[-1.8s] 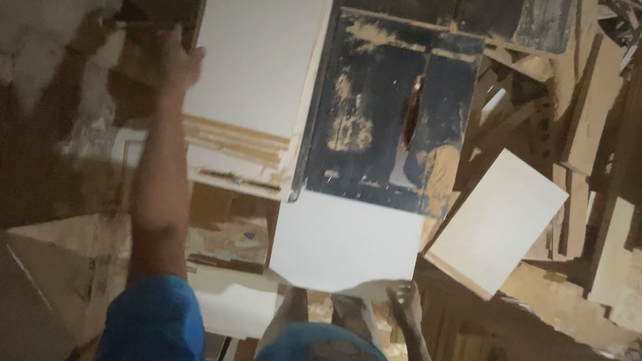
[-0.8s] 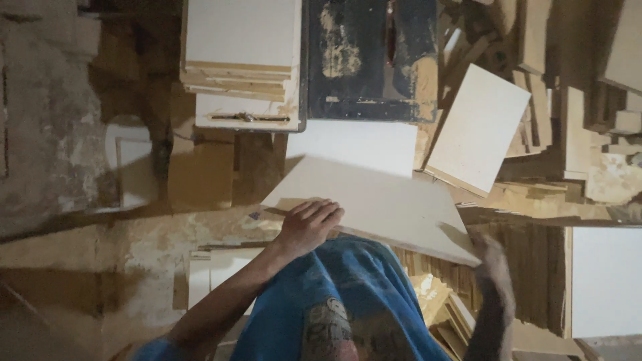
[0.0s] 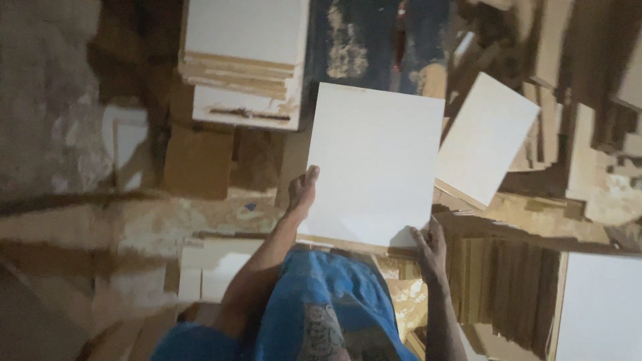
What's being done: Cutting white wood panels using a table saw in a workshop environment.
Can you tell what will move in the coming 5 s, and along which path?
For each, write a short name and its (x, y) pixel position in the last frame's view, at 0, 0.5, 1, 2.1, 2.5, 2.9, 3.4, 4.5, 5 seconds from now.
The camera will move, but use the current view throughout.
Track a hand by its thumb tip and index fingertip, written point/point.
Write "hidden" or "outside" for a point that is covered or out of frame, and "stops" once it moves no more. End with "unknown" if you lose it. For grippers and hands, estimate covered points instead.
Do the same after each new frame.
white wood panel: (371, 167) (360, 129) (360, 103) (362, 55) (363, 51) (360, 48) (362, 42) (359, 35) (363, 28)
left hand: (316, 169)/(310, 177) (300, 138)/(292, 151) (345, 184)/(348, 160) (350, 139)/(356, 120) (351, 133)/(357, 116) (350, 118)/(358, 101) (353, 109)/(359, 91) (354, 82)/(361, 60) (353, 66)/(362, 45)
right hand: (409, 229)/(428, 215) (396, 207)/(414, 186) (397, 180)/(415, 162) (402, 128)/(419, 117) (408, 135)/(418, 122) (412, 122)/(414, 115) (415, 113)/(417, 109) (422, 83)/(419, 84) (427, 73)/(419, 65)

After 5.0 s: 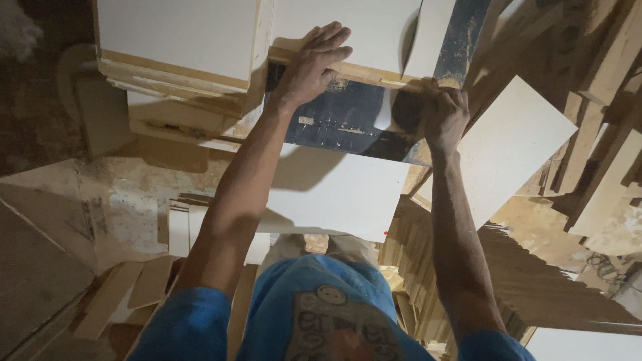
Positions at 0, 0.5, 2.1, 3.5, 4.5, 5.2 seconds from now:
white wood panel: (356, 20) outside hidden (173, 2) stops
white wood panel: (333, 193) (333, 193) (333, 193) (337, 201) (366, 199) (346, 150)
narrow white offcut strip: (431, 38) (484, 6) hidden hidden hidden hidden
left hand: (339, 72)/(352, 46) (344, 21)/outside unknown
right hand: (434, 96)/(426, 84) (481, 64)/(500, 61) (364, 237)/(383, 236) (385, 318)/(418, 296) (419, 294)/(430, 285) (363, 258)/(388, 235)

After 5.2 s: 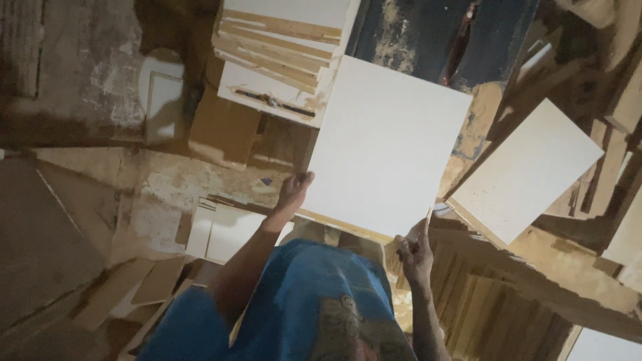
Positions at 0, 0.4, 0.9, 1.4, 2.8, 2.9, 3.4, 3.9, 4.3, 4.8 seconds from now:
white wood panel: (386, 148) (391, 125) (396, 101) (399, 84) (410, 51) (411, 49) (409, 48) (411, 42) (406, 32) (412, 4)
narrow white offcut strip: hidden hidden hidden hidden hidden hidden hidden hidden (477, 46) (520, 40)
left hand: (314, 173)/(310, 178) (316, 160)/(313, 167) (323, 135)/(315, 139) (367, 167)/(372, 142) (385, 118)/(392, 100) (385, 115)/(394, 98) (389, 103)/(397, 86) (391, 84)/(404, 63) (394, 72)/(409, 48) (405, 40)/(419, 16)
right hand: (400, 237)/(425, 220) (409, 206)/(437, 190) (416, 184)/(444, 169) (423, 164)/(451, 153) (452, 131)/(453, 126) (453, 129)/(454, 124) (459, 119)/(457, 114) (467, 105)/(464, 98) (474, 92)/(468, 86) (525, 82)/(530, 82)

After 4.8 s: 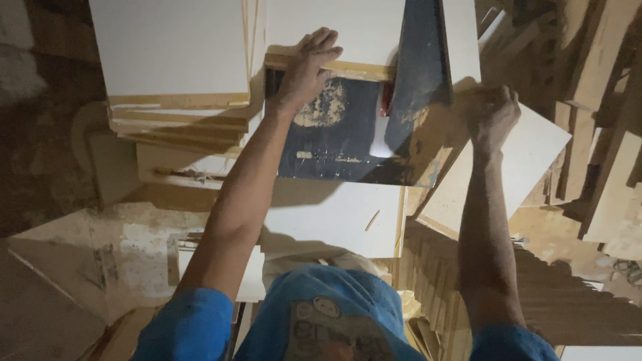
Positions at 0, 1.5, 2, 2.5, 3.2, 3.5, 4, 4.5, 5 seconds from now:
white wood panel: (336, 20) outside (187, 9) (186, 87) stops
white wood panel: (334, 216) (334, 216) (338, 220) (334, 235) (336, 331) (360, 308) (333, 218) (335, 192) (340, 156)
left hand: (333, 71)/(342, 44) outside (98, 1)/outside (263, 236)/(270, 234) outside/(329, 335) (345, 319)/(333, 285) (277, 236)/(267, 217) (269, 256)/(270, 264) (274, 211)/(275, 213)
right hand: (476, 92)/(481, 91) (406, 241)/(406, 235) (389, 240)/(403, 235) (408, 251)/(406, 257) outside (424, 337)/(445, 333) (372, 293)/(393, 278) (378, 267)/(398, 253) (386, 221)/(404, 208)

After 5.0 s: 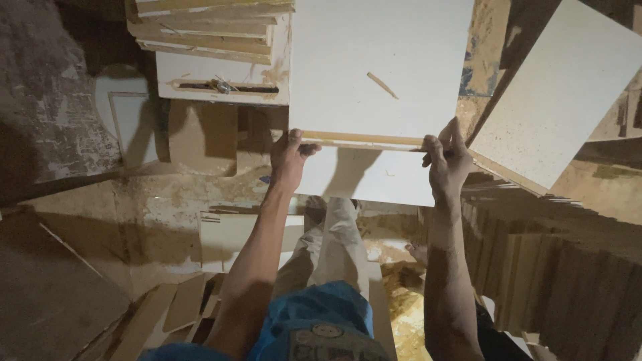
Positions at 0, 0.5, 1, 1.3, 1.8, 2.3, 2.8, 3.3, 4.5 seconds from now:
white wood panel: (376, 52) (379, 34) (381, 15) (385, 4) outside outside outside outside outside
left hand: (300, 131)/(301, 135) (309, 116)/(288, 119) (365, 98)/(367, 78) (367, 86)/(369, 66) (367, 55)/(371, 30) (369, 27)/outside (368, 18)/outside outside outside
right hand: (430, 134)/(452, 118) (433, 112)/(456, 95) (438, 85)/(461, 68) (451, 90)/(458, 74) (464, 52)/(456, 49) (464, 23)/(461, 20) (467, 21)/(464, 11) outside (569, 37)/(571, 32)

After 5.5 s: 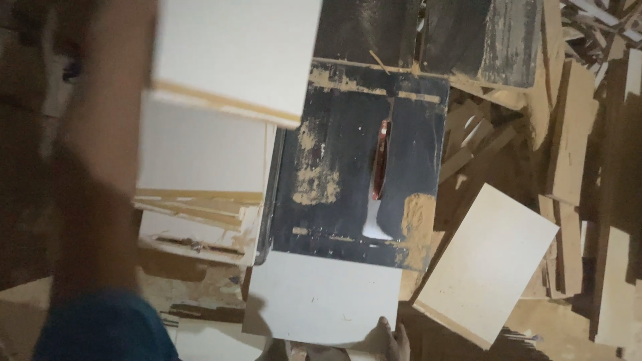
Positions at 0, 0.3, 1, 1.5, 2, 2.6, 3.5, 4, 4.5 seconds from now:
white wood panel: (236, 42) (195, 91) (177, 179) stops
white wood panel: (323, 299) (330, 323) outside outside outside (305, 299) (314, 228) (320, 213) (320, 203)
left hand: (125, 3)/outside (142, 77)/(138, 78) outside outside outside/(267, 355) (252, 312)/(256, 306) (279, 284)/(256, 271) (307, 284)/(314, 265) (310, 264)/(318, 246)
right hand: (385, 318)/(385, 323) (389, 360)/outside outside outside outside (342, 359)/(367, 331) (354, 292)/(374, 271) (362, 258)/(380, 241) (378, 288)/(383, 274)

